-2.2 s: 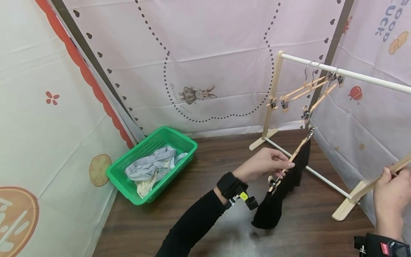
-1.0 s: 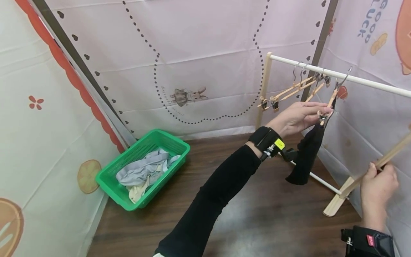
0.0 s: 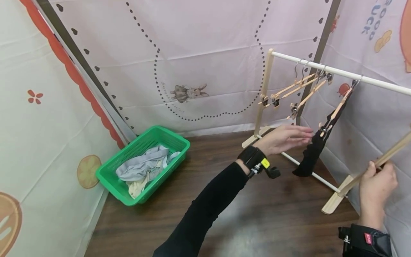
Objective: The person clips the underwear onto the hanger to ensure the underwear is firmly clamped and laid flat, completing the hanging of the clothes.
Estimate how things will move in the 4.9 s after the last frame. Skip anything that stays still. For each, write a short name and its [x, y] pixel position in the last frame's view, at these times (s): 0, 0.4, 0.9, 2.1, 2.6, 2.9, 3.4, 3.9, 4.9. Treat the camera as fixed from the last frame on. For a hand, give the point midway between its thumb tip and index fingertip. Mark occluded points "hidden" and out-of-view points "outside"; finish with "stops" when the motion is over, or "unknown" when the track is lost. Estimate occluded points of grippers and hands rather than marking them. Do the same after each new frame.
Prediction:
left hand: [298, 133] [249, 159] [198, 168] [137, 177] [132, 181] [115, 187] [116, 192] stops
right hand: [366, 161] [365, 161] [363, 165] [256, 180] [235, 174] [227, 172] [206, 164] [172, 164] [141, 180]

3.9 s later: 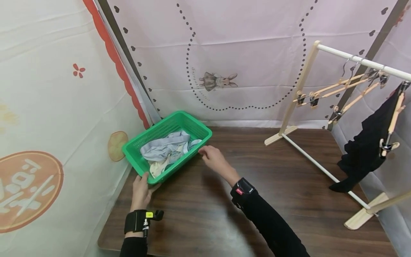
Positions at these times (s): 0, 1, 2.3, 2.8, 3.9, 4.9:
teal underwear with white waistband: [177, 155] [189, 145] [191, 145] [175, 149] [206, 156] [229, 177]
left hand: [140, 169] [139, 171] [140, 170] [139, 169] [139, 174] [132, 173]
right hand: [193, 152] [162, 163] [159, 164] [162, 142] [185, 109] [230, 152]

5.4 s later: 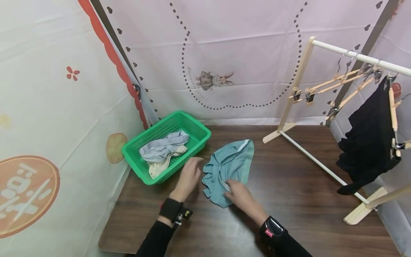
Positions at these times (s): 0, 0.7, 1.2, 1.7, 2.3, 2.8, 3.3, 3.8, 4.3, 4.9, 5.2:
teal underwear with white waistband: [228, 170] [231, 175] [230, 175] [233, 176] [232, 175] [232, 178] [229, 173] [230, 170] [229, 170] [229, 168] [228, 166]
left hand: [189, 161] [188, 160] [198, 172] [200, 176] [194, 173] [198, 178] [195, 181] [203, 180] [202, 174] [210, 167] [214, 177]
right hand: [217, 186] [252, 195] [236, 172] [247, 169] [246, 162] [240, 161] [233, 157] [234, 175] [233, 174] [234, 179] [233, 179]

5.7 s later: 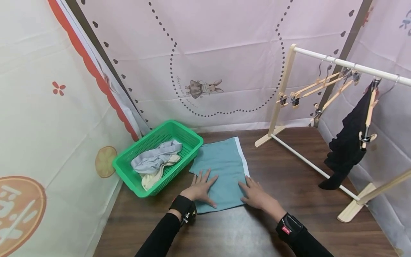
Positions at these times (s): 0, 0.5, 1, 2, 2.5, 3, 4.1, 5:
wooden clip hanger: [336, 95] [336, 95] [336, 95] [336, 95] [336, 95] [335, 95] [340, 91] [248, 155]
left hand: [209, 189] [211, 190] [227, 169] [269, 143] [301, 118] [314, 107] [315, 107] [243, 159]
right hand: [231, 188] [247, 191] [322, 201] [388, 173] stops

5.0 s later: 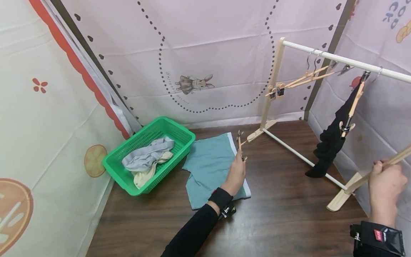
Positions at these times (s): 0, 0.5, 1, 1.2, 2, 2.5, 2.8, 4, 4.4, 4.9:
left hand: [235, 154] [246, 167] [245, 172] [246, 173] [225, 184] [232, 198] [231, 189] [233, 177] stops
right hand: [373, 164] [371, 163] [372, 163] [371, 162] [319, 191] [263, 184] [254, 178] [244, 170] stops

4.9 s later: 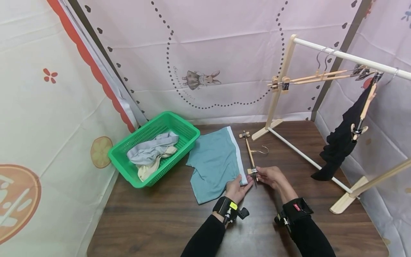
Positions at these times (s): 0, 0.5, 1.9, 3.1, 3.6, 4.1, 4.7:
teal underwear with white waistband: [215, 163] [215, 163] [216, 163] [221, 163] [221, 160] [223, 170] [227, 175]
wooden clip hanger: [250, 152] [249, 152] [246, 154] [246, 157] [246, 158] [250, 164] [248, 163]
left hand: [234, 174] [236, 173] [235, 172] [208, 158] [215, 170] [209, 157] [212, 145]
right hand: [247, 169] [245, 169] [241, 171] [242, 162] [238, 153] [237, 144] [238, 140]

